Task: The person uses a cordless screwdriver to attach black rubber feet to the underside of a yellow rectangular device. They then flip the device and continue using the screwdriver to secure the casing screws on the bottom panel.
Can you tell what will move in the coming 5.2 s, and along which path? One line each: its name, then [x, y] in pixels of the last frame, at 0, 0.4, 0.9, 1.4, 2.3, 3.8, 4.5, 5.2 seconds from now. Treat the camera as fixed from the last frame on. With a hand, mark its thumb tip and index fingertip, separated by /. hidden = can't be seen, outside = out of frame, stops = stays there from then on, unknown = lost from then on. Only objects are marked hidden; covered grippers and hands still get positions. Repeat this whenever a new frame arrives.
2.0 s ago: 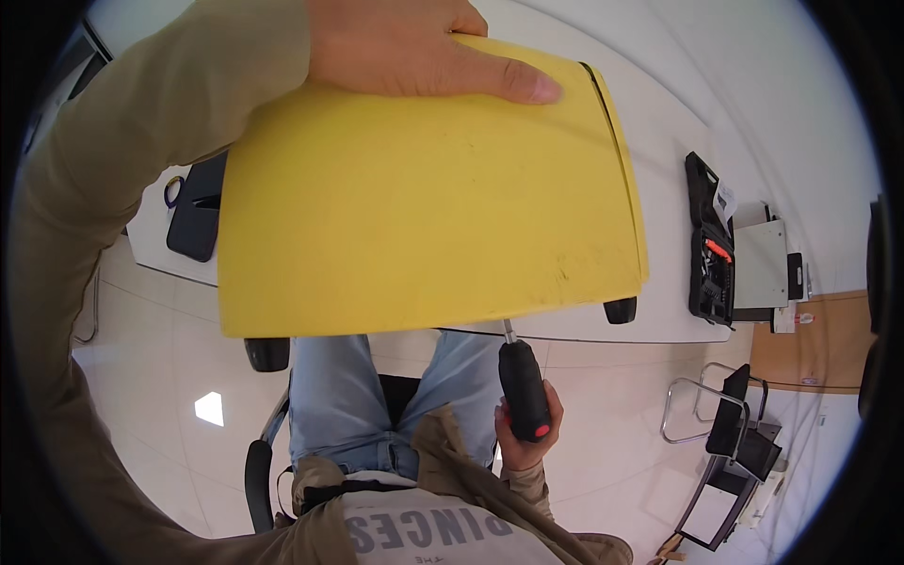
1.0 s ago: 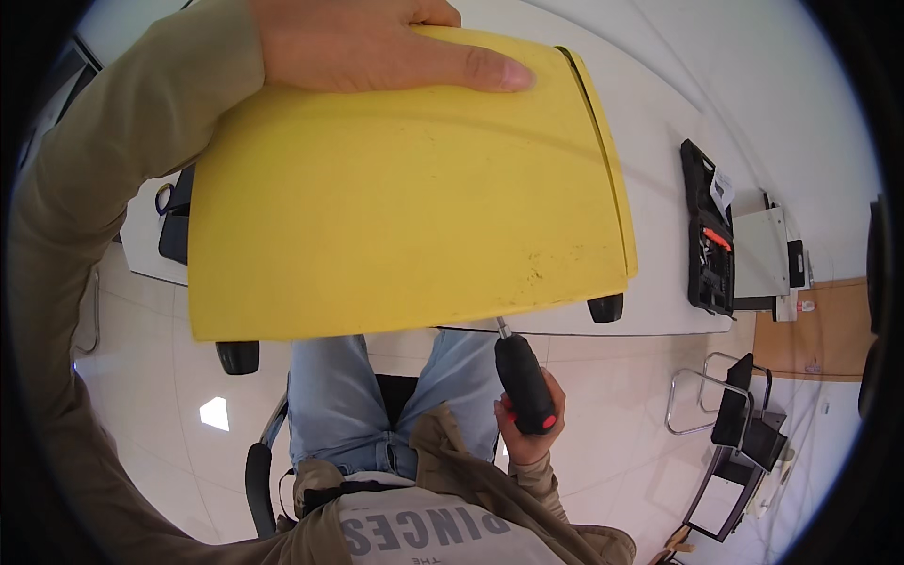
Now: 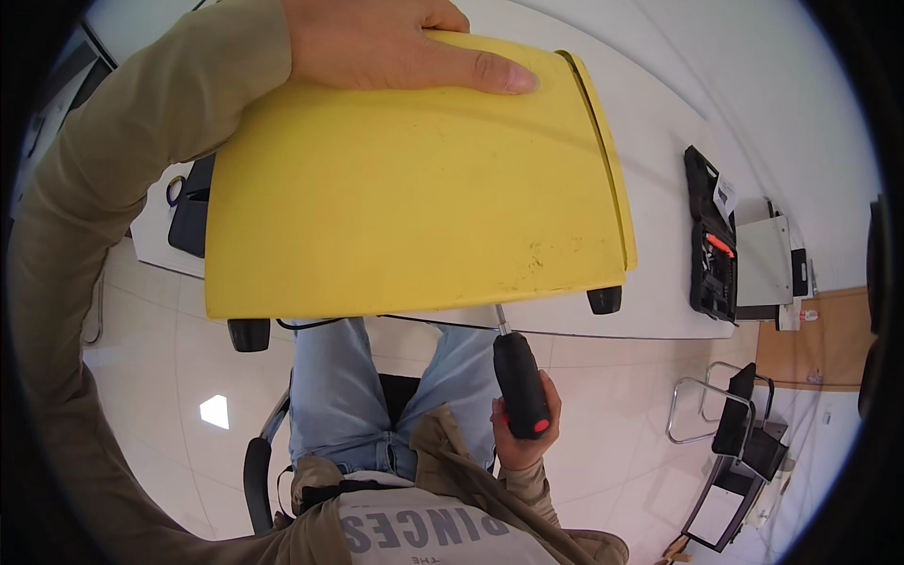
black and red cordless screwdriver: [521, 384] [514, 384] [523, 378] [531, 371] [522, 379] [646, 324] [617, 214] [612, 212]
metal screwdriver bit: [500, 314] [497, 308] [501, 303] [504, 299] [505, 307] [648, 256] [619, 162] [616, 154]
left hand: [510, 89]/[425, 78] [507, 85]/[420, 79] [500, 80]/[412, 78] [504, 73]/[408, 74] [506, 74]/[406, 74] outside [329, 284]/[298, 200] [331, 299]/[303, 176]
right hand: [497, 406]/[539, 373] [481, 404]/[531, 375] [496, 399]/[542, 366] [502, 398]/[546, 360] [499, 403]/[542, 370] [611, 337]/[667, 310] [596, 230]/[626, 188] [598, 240]/[626, 190]

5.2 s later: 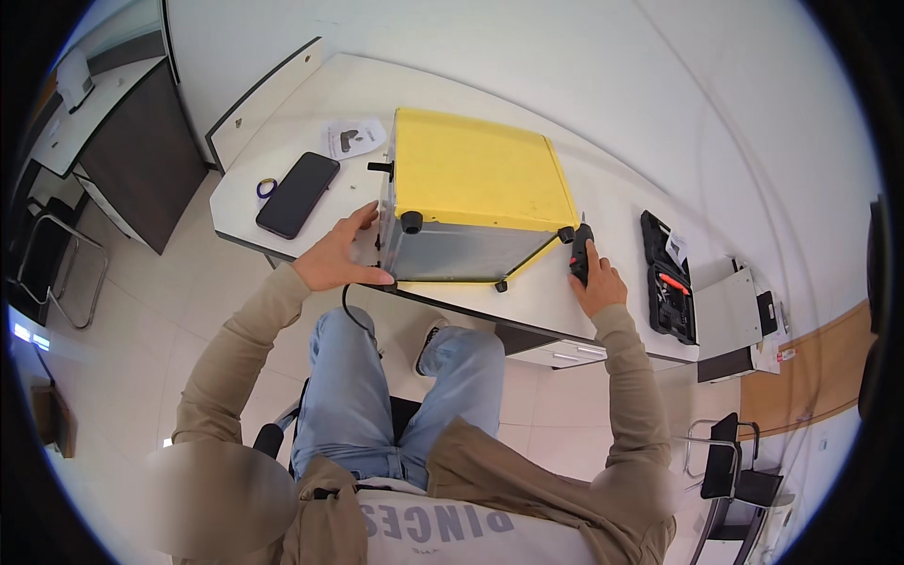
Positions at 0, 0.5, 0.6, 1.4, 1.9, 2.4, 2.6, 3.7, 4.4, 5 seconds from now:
yellow toaster oven: [473, 198] [474, 200] [473, 198] [480, 183] [478, 173] [470, 164] [469, 169] [446, 144] stops
black rubber foot: [501, 285] [502, 285] [502, 283] [506, 262] [498, 243] hidden hidden [468, 217] stops
left hand: [390, 284]/[374, 204] [386, 285]/[388, 207] [379, 269]/[389, 209] [385, 225]/[391, 195] [391, 222]/[379, 184] [404, 210]/[386, 136] [411, 217]/[399, 141] [370, 149]/[368, 147] [393, 211]/[356, 159] [375, 172]/[338, 116]
right hand: [572, 281]/[591, 242] [560, 173]/[544, 193] [550, 167]/[533, 188] [562, 166]/[541, 175] [564, 160]/[541, 164] [551, 162]/[534, 142] [546, 163]/[534, 144] [504, 109]/[505, 91] [510, 203]/[511, 202] [469, 220]/[476, 215]

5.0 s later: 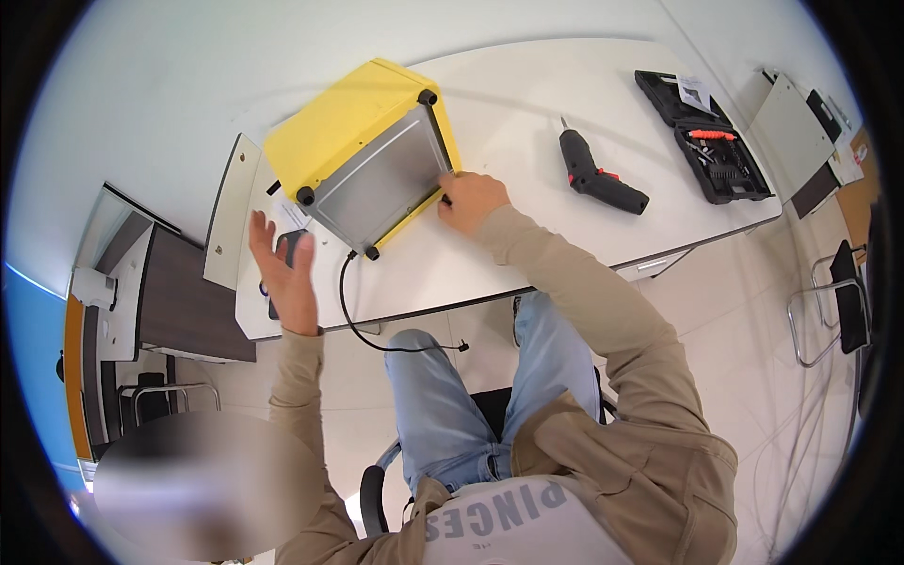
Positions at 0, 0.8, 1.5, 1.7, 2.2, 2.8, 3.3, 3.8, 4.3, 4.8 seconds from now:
yellow toaster oven: [367, 155] [364, 155] [367, 159] [370, 164] [392, 174] [433, 185] [432, 193] [424, 185] [405, 195] [405, 195]
black rubber foot: [445, 199] [491, 178] [471, 145] [477, 149] [505, 160] [490, 110] [476, 70] [447, 72] [423, 66] [450, 72]
left hand: [306, 236]/[256, 212] [312, 125]/[301, 130] [277, 137]/[304, 144] [279, 142]/[308, 149] [263, 152]/[325, 157] [304, 163]/[349, 176] [332, 216]/[396, 218] [341, 217]/[393, 244] [339, 242]/[354, 281] [248, 175]/[269, 187]
right hand: [446, 203]/[452, 192] [494, 172]/[483, 168] [473, 143]/[468, 138] [480, 146]/[476, 141] [512, 153]/[509, 149] [536, 99]/[532, 95] [474, 65]/[469, 66] [444, 68]/[440, 70] [425, 59]/[425, 62] [462, 63]/[455, 64]

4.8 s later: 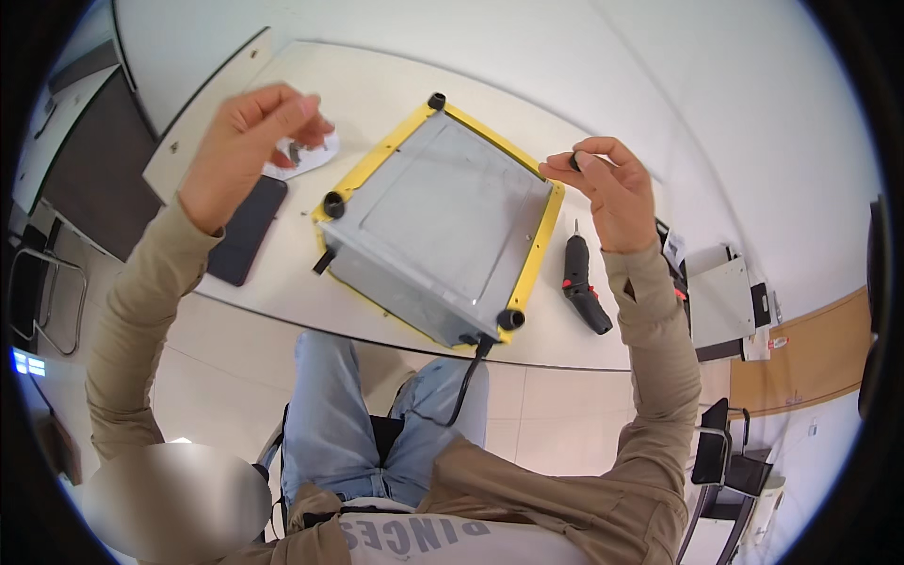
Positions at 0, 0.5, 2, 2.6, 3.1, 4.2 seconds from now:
black rubber foot: [575, 161] [598, 216] [536, 252] [563, 239] [562, 238] [573, 241]
left hand: [308, 101]/[314, 130] [459, 126]/[462, 134] [521, 255]/[531, 244] [555, 246]/[565, 214] [518, 255]/[516, 196] [546, 283]/[550, 227]
right hand: [584, 158]/[575, 152] [605, 215]/[595, 205] [539, 260]/[541, 250] [559, 264]/[571, 238] [563, 249]/[570, 240] [576, 249]/[579, 240]

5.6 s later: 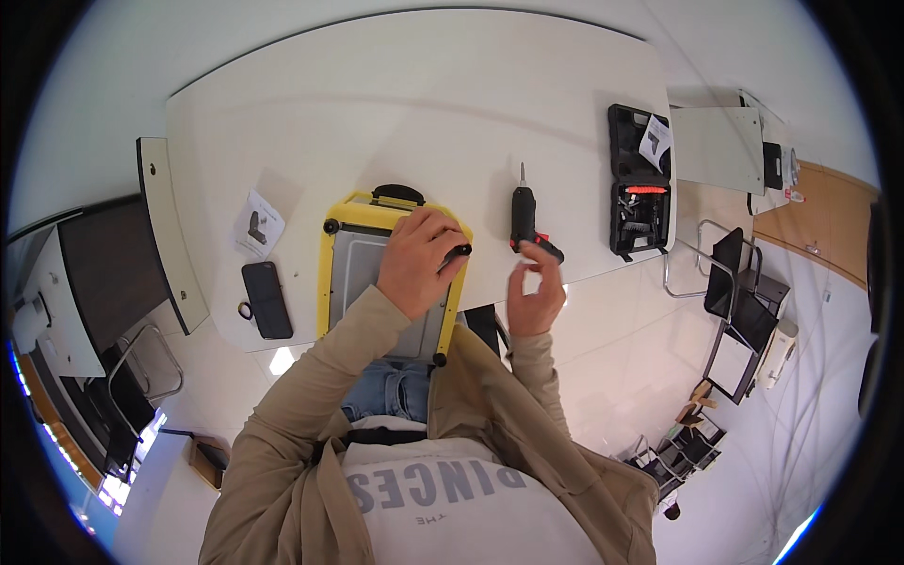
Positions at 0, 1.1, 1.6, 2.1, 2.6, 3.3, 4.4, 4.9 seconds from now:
black and red cordless screwdriver: [527, 226] [555, 269] [543, 315] [573, 263] [549, 249] [554, 240] [559, 259] [552, 247]
metal screwdriver bit: [523, 171] [529, 205] [478, 259] [505, 269] [505, 269] [505, 269] [485, 289] [453, 310]
left hand: [460, 262]/[463, 244] [458, 254]/[459, 240] [462, 254]/[463, 237] [465, 253]/[466, 237] [455, 255]/[457, 237] [455, 260]/[461, 221] [455, 302]/[458, 278] [447, 301]/[455, 298]
right hand: [517, 266]/[528, 243] [540, 299]/[544, 290] [544, 354]/[563, 297] [554, 295]/[577, 268] [534, 268]/[565, 247] [541, 263]/[569, 240] [488, 298]/[507, 273] [530, 278]/[560, 250]

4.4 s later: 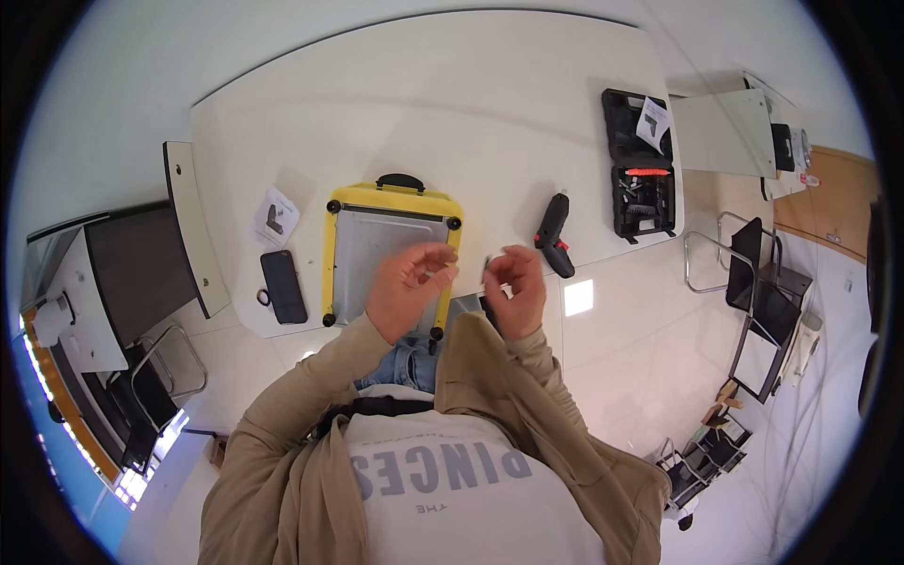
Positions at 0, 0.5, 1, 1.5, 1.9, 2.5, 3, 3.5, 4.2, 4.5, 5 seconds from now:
black and red cordless screwdriver: [554, 234] [552, 228] [562, 227] [545, 309] [517, 320] [520, 329] [509, 330] [516, 309] [526, 264] [521, 256] [521, 257]
metal screwdriver bit: [484, 268] [450, 285] [438, 263] [453, 273] [453, 284] [452, 302] [459, 271] [466, 243] [477, 228] stops
left hand: [450, 275]/[453, 253] [441, 273]/[451, 272] [432, 268]/[443, 256] [436, 273]/[448, 268] [438, 285]/[452, 280] [440, 301]/[450, 301] [441, 293]/[455, 289] [463, 251]/[479, 254] [477, 229]/[496, 230] stops
right hand: [485, 275]/[503, 250] [534, 261]/[561, 232] [550, 249]/[569, 228] [556, 348]/[535, 315] [530, 356]/[512, 321] [530, 362]/[516, 329] [516, 364]/[505, 330] [506, 346]/[511, 318] [538, 302]/[546, 249] [536, 295]/[541, 240] [537, 295]/[539, 239]

